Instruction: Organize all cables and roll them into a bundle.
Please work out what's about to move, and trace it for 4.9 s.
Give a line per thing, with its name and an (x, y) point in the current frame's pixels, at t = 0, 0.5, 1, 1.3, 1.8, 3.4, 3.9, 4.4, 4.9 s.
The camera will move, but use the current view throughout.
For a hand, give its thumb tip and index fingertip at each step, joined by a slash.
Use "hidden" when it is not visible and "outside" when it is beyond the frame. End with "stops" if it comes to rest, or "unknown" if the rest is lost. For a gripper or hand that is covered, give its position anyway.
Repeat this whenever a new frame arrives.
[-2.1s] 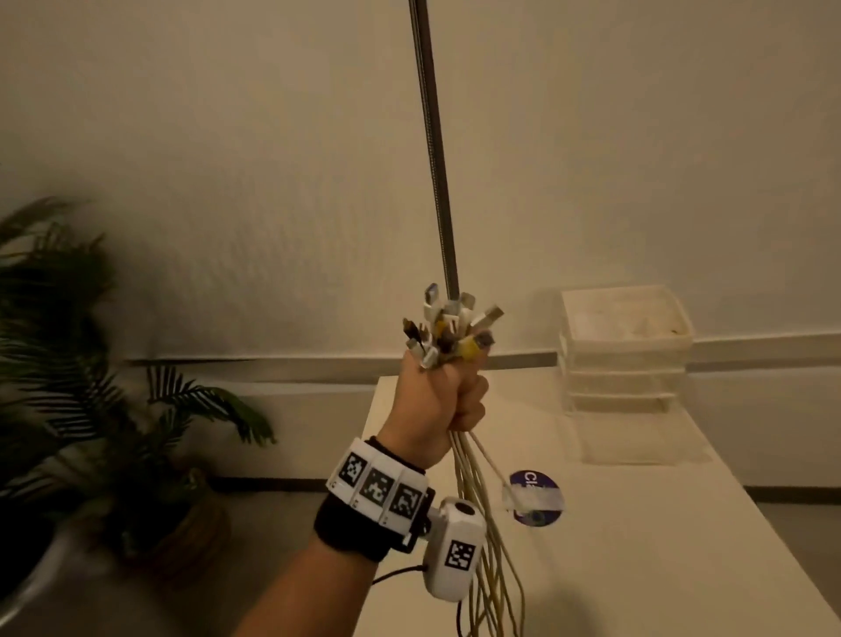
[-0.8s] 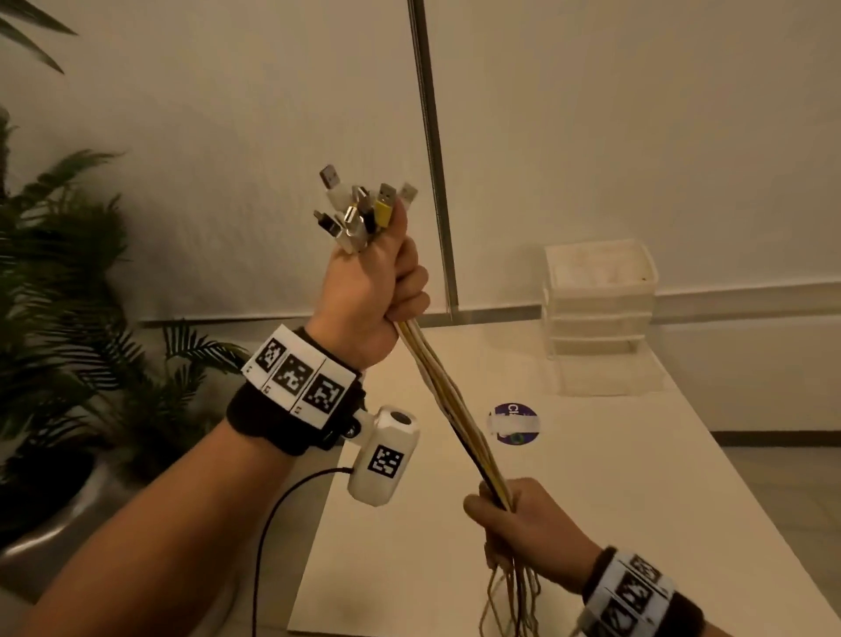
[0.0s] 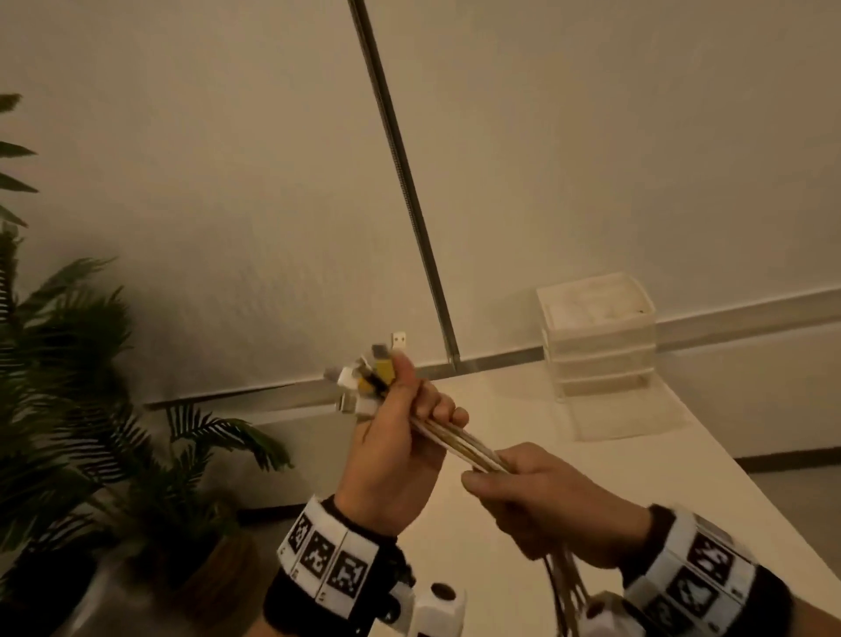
bundle of white, yellow and black cables: (480, 456) (560, 520) (502, 435) (487, 433) (550, 402) (553, 478) (559, 483) (566, 488) (583, 477)
left hand: (406, 351)/(422, 395) (479, 496)/(471, 422) (450, 406)/(444, 420) (433, 362)/(436, 375) (463, 398)/(462, 400) (544, 480)/(539, 475) unknown
right hand: (455, 481)/(505, 503) (463, 484)/(482, 493) (516, 504)/(564, 529) (517, 583)/(572, 588) (518, 467)/(488, 411) (539, 533)/(490, 467) unknown

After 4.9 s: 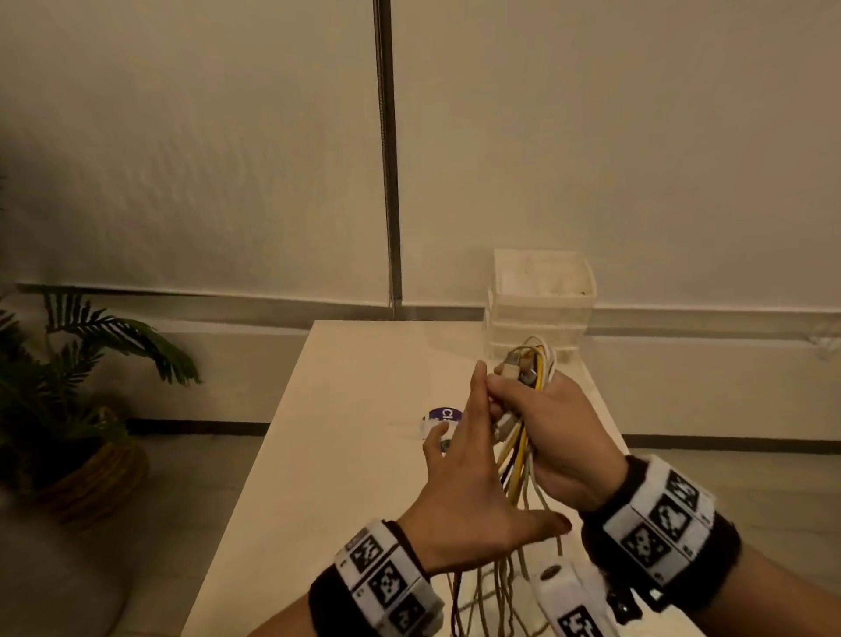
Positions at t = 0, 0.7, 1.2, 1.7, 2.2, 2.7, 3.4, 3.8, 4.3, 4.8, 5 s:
bundle of white, yellow and black cables: (516, 440) (515, 416) (481, 450) (481, 392) (474, 392) (479, 362) (484, 369) (490, 366) (480, 332) (480, 318) (482, 314)
left hand: (570, 519)/(476, 363) (493, 438)/(500, 448) (468, 390)/(476, 397) (480, 357)/(481, 351) (491, 325)/(488, 345) (500, 332)/(499, 297) (466, 298)/(458, 330) (477, 295)/(474, 316) (460, 334)/(451, 332) (445, 296)/(455, 308) (458, 335)/(464, 317)
right hand: (489, 377)/(488, 382) (547, 391)/(524, 374) (483, 409)/(472, 357) (493, 349)/(483, 348) (497, 369)/(497, 344) (506, 313)/(481, 303) (500, 348)/(491, 329) (511, 321)/(494, 294) (506, 288)/(502, 278) (506, 279)/(498, 267) (505, 271)/(495, 259)

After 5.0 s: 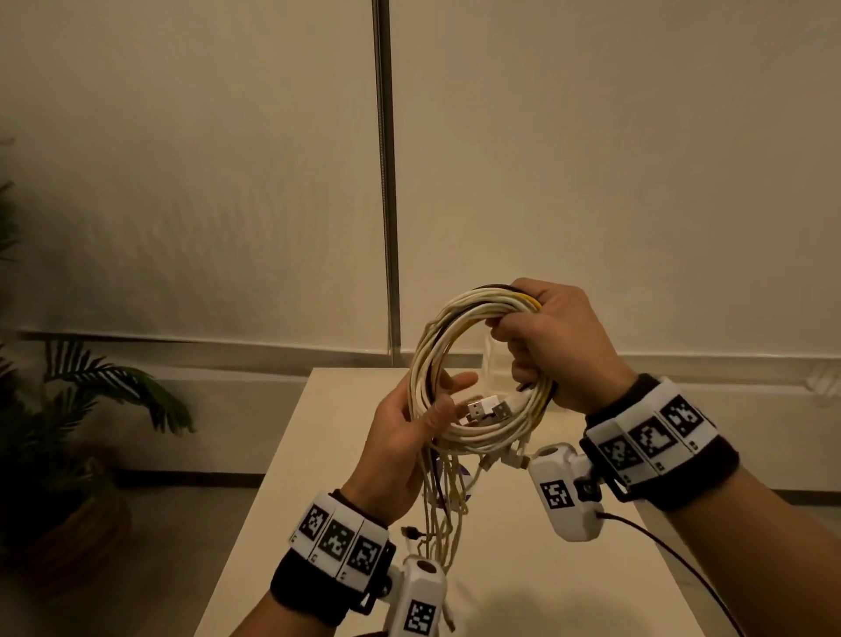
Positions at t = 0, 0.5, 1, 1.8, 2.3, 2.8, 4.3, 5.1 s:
bundle of white, yellow and black cables: (478, 374) (472, 370) (485, 353) (479, 362) (468, 353) (473, 353) (491, 418) (485, 456)
left hand: (455, 398)/(461, 376) (490, 448)/(476, 396) (486, 420)/(468, 381) (504, 455)/(497, 423) (512, 443)/(497, 421) (480, 368)/(485, 367) (487, 394)/(476, 376) (486, 412)/(493, 397)
right hand: (500, 332)/(490, 321) (492, 330)/(481, 317) (512, 325)/(510, 305) (508, 330)/(502, 314) (499, 334)/(519, 325) (508, 348)/(510, 337) (497, 364)/(493, 359) (484, 412)/(453, 349)

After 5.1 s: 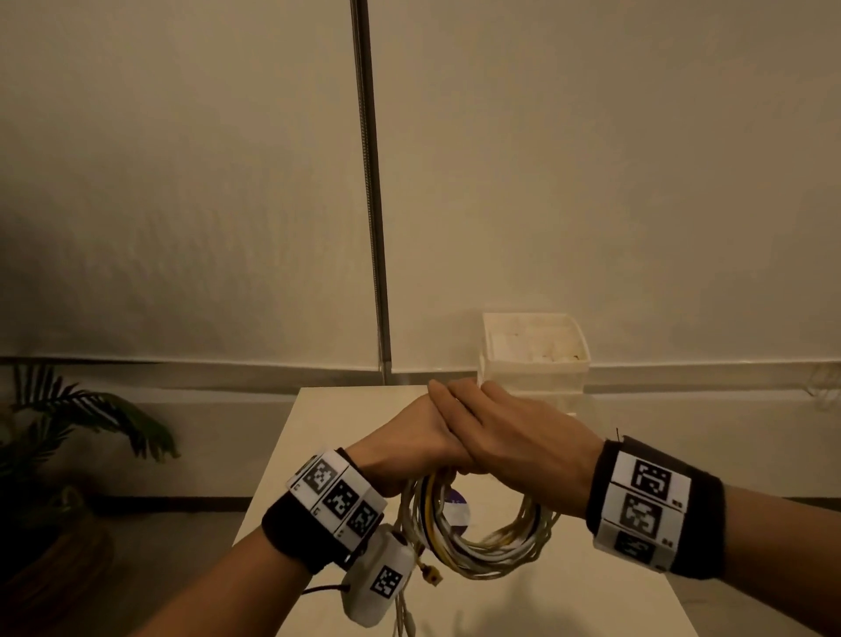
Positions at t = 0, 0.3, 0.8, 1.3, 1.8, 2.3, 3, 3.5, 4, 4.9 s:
bundle of white, yellow and black cables: (478, 512) (483, 515) (479, 477) (477, 476) (473, 477) (471, 445) (458, 463) (453, 458) (461, 413) (480, 459)
left hand: (478, 459)/(485, 441) (485, 474)/(466, 356) (473, 472)/(471, 448) (462, 430)/(464, 435) (463, 450)/(473, 425) (471, 453)/(456, 421) (468, 419)/(471, 402) (433, 433)/(430, 430) (437, 452)/(441, 431) (401, 400)/(414, 439)
right hand: (476, 459)/(440, 389) (468, 445)/(452, 424) (480, 423)/(467, 403) (504, 465)/(446, 359) (456, 420)/(433, 378) (474, 390)/(469, 370) (463, 427)/(440, 353) (474, 396)/(463, 401) (507, 395)/(492, 384) (505, 445)/(499, 442)

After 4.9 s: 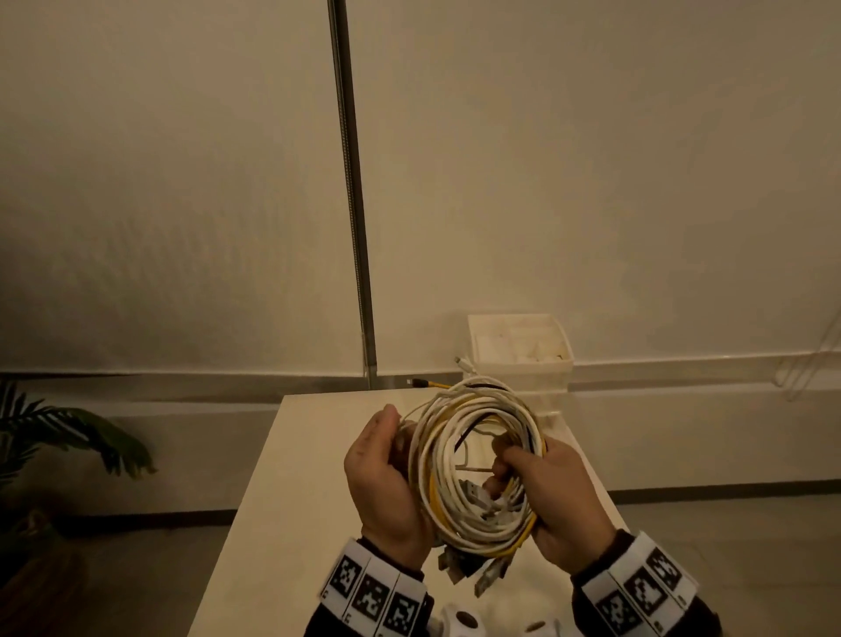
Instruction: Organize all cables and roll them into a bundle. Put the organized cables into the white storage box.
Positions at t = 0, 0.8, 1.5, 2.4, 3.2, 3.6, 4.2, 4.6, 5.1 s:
bundle of white, yellow and black cables: (473, 466) (445, 472) (467, 536) (457, 468) (460, 455) (459, 479) (451, 516) (447, 527) (480, 570)
left hand: (392, 410)/(407, 449) (397, 464)/(443, 455) (458, 550)/(488, 403) (448, 429)/(451, 417) (441, 428)/(450, 435) (439, 469)/(438, 443) (412, 491)/(413, 453) (407, 500)/(403, 464) (447, 528)/(441, 503)
right hand: (498, 450)/(491, 448) (465, 434)/(461, 418) (448, 496)/(401, 458) (469, 451)/(461, 428) (489, 443)/(493, 449) (487, 462)/(480, 460) (456, 486)/(459, 500) (456, 490)/(451, 503) (491, 533)/(525, 526)

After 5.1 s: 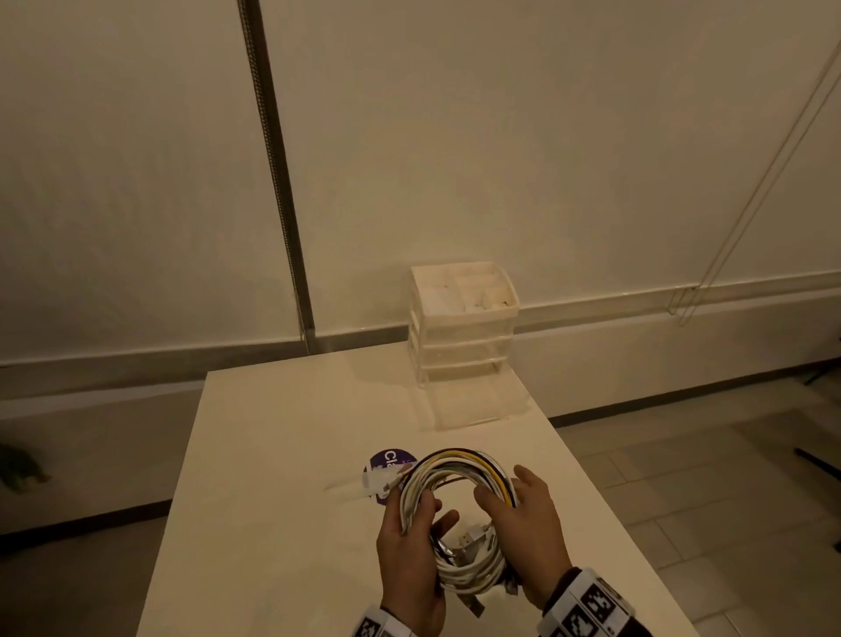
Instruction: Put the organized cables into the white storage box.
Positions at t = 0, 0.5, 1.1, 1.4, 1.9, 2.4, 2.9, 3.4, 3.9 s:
bundle of white, yellow and black cables: (457, 520) (508, 434) (477, 395) (465, 407) stops
left hand: (427, 489)/(418, 465) (495, 405)/(489, 389) (474, 367)/(470, 362) (463, 374)/(457, 373) (463, 383)/(453, 365) (462, 395)/(453, 370) (445, 393)/(423, 358) (442, 419)/(415, 362) (440, 410)/(417, 363)
right hand: (474, 487)/(502, 473) (535, 399)/(541, 379) (503, 367)/(494, 367) (487, 381)/(483, 389) (488, 373)/(489, 370) (495, 387)/(483, 359) (523, 371)/(518, 344) (523, 398)/(506, 346) (519, 391)/(502, 342)

